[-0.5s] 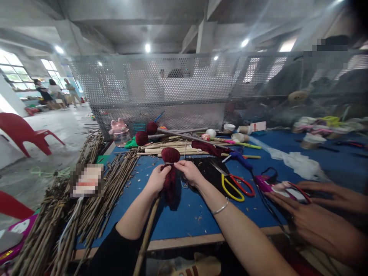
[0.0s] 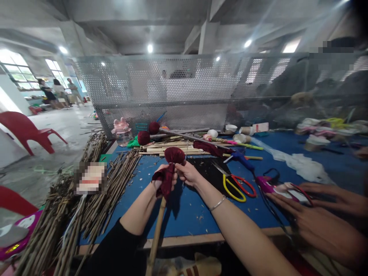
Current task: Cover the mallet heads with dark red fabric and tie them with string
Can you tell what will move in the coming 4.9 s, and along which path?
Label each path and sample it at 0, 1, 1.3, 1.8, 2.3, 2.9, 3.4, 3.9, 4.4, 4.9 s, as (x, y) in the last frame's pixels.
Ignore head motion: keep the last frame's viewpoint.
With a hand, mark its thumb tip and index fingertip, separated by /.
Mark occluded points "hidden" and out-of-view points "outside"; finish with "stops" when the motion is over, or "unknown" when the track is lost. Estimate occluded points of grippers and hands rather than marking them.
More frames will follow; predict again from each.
bamboo mallet with dark red fabric-covered head: (169, 176) (170, 178) (170, 177) (172, 178) (176, 162) (174, 179) (171, 179) (173, 179) (171, 180) (175, 184)
thin gray string: (175, 165) (173, 165) (176, 163) (176, 167) (175, 167) (175, 166) (175, 166) (175, 170) (175, 172) (177, 170)
left hand: (171, 162)/(176, 172) (167, 160)/(170, 168) (167, 159)/(172, 166) (174, 164)/(177, 170) (184, 167)/(166, 155) (173, 168)/(175, 172) (171, 169)/(176, 172) (171, 161)/(167, 160) (157, 171)/(159, 165) (179, 178)/(180, 178)
right hand: (174, 163)/(176, 164) (176, 166)/(178, 169) (176, 166)/(177, 167) (179, 169)/(176, 156) (177, 167)/(179, 161) (180, 165)/(180, 168) (178, 165)/(177, 157) (177, 167)/(179, 160) stops

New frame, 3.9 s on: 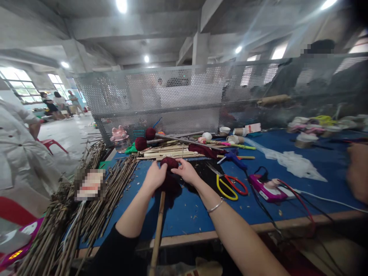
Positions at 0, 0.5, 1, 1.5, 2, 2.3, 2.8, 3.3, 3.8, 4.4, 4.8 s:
blue hot glue gun: (233, 159) (233, 159) (233, 159) (233, 159) (233, 159) (232, 158) (234, 142) (193, 167) (185, 175) stops
thin gray string: (169, 172) (169, 175) (171, 173) (172, 170) (165, 178) (172, 172) (177, 172) (172, 174) (166, 172) stops
left hand: (165, 164)/(162, 163) (152, 175)/(154, 168) (173, 180)/(174, 180) (170, 168)/(168, 174) (167, 170)/(167, 175) (164, 168)/(166, 173) (167, 169)/(168, 174) (167, 169)/(169, 173) (168, 175)/(170, 175) stops
right hand: (171, 170)/(173, 163) (171, 171)/(173, 164) (171, 170)/(173, 164) (174, 167)/(176, 163) (164, 180)/(166, 181) (215, 157)/(216, 153) (226, 145)/(226, 146) (195, 171)/(192, 178) (189, 180)/(186, 180) (187, 182)/(183, 173) (187, 182)/(184, 172)

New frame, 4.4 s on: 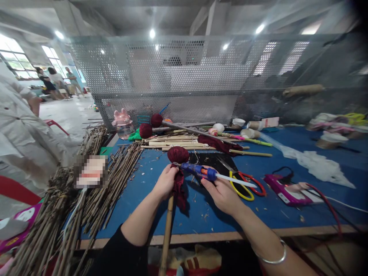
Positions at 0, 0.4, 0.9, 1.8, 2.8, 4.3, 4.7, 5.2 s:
bamboo mallet with dark red fabric-covered head: (178, 178) (178, 178) (178, 178) (175, 175) (172, 173) (174, 176) (172, 173) (177, 176)
blue hot glue gun: (200, 172) (201, 172) (200, 173) (188, 146) (209, 168) (199, 173) (227, 172) (244, 156)
thin gray string: (177, 164) (176, 164) (176, 165) (171, 165) (177, 164) (172, 164) (180, 165) (184, 167)
left hand: (180, 169)/(182, 168) (180, 168)/(181, 169) (180, 169)/(182, 169) (188, 166)/(182, 169) (185, 171)/(177, 167) (184, 174)/(180, 167) (181, 172)/(175, 168) (185, 178)/(179, 171)
right hand: (203, 179)/(197, 168) (203, 179)/(198, 167) (203, 179)/(198, 167) (193, 151)/(192, 139) (208, 175)/(204, 166) (197, 179)/(198, 172) (230, 179)/(231, 167) (249, 159)/(246, 147)

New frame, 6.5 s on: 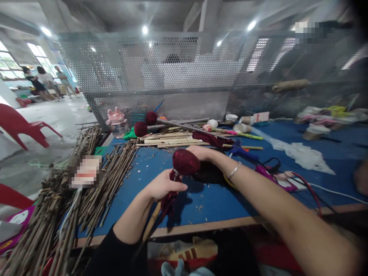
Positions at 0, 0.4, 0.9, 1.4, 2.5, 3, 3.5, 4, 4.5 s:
bamboo mallet with dark red fabric-covered head: (175, 180) (166, 177) (167, 175) (175, 182) (180, 185) (166, 171) (169, 174) (177, 168) (171, 166)
thin gray string: (177, 174) (176, 169) (174, 163) (168, 155) (180, 170) (172, 158) (176, 159) (179, 159) (175, 158)
left hand: (188, 187)/(180, 183) (178, 174)/(177, 170) (177, 169)/(170, 166) (186, 184)/(184, 179) (190, 191)/(183, 185) (175, 167)/(169, 165) (180, 177)/(176, 171) (185, 163)/(182, 166) (181, 159)/(176, 165)
right hand: (182, 160)/(187, 161) (166, 153)/(173, 155) (177, 164)/(185, 170) (166, 147)/(172, 148) (174, 155)/(182, 152) (176, 157)/(185, 163) (177, 164)/(175, 154) (184, 156)/(182, 149) (179, 158)/(176, 150)

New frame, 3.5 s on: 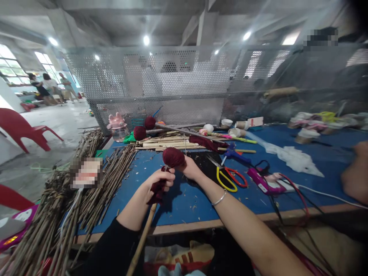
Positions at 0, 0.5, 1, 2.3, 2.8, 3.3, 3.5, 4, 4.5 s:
bamboo mallet with dark red fabric-covered head: (164, 175) (173, 169) (167, 167) (166, 163) (165, 163) (164, 164) (165, 166) (167, 171) (177, 168)
thin gray string: (172, 161) (176, 161) (172, 161) (176, 154) (172, 158) (169, 157) (169, 159) (172, 163) (171, 163)
left hand: (175, 177)/(171, 172) (180, 165)/(178, 167) (176, 161)/(172, 167) (173, 157)/(170, 164) (173, 159)/(171, 164) (171, 159)/(170, 165) (169, 163)/(169, 168) (171, 176)/(170, 175) (177, 158)/(175, 165)
right hand: (173, 166)/(171, 156) (180, 159)/(178, 151) (175, 160)/(173, 153) (182, 124)/(183, 120) (176, 145)/(170, 156) (171, 154)/(178, 161) (170, 156)/(171, 160) (175, 160)/(174, 147) (178, 157)/(179, 149)

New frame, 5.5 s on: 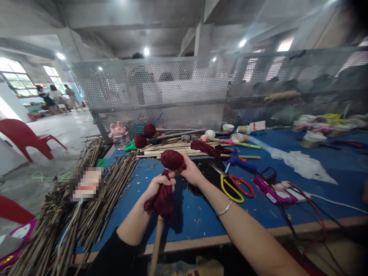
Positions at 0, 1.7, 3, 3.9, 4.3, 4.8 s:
bamboo mallet with dark red fabric-covered head: (167, 182) (178, 181) (176, 181) (177, 182) (173, 180) (173, 182)
left hand: (169, 183)/(168, 177) (179, 179)/(182, 179) (169, 161)/(175, 163) (178, 173)/(188, 183) (166, 168)/(169, 171) (165, 167)/(166, 170)
right hand: (174, 171)/(173, 157) (180, 163)/(180, 164) (183, 169)/(178, 156) stops

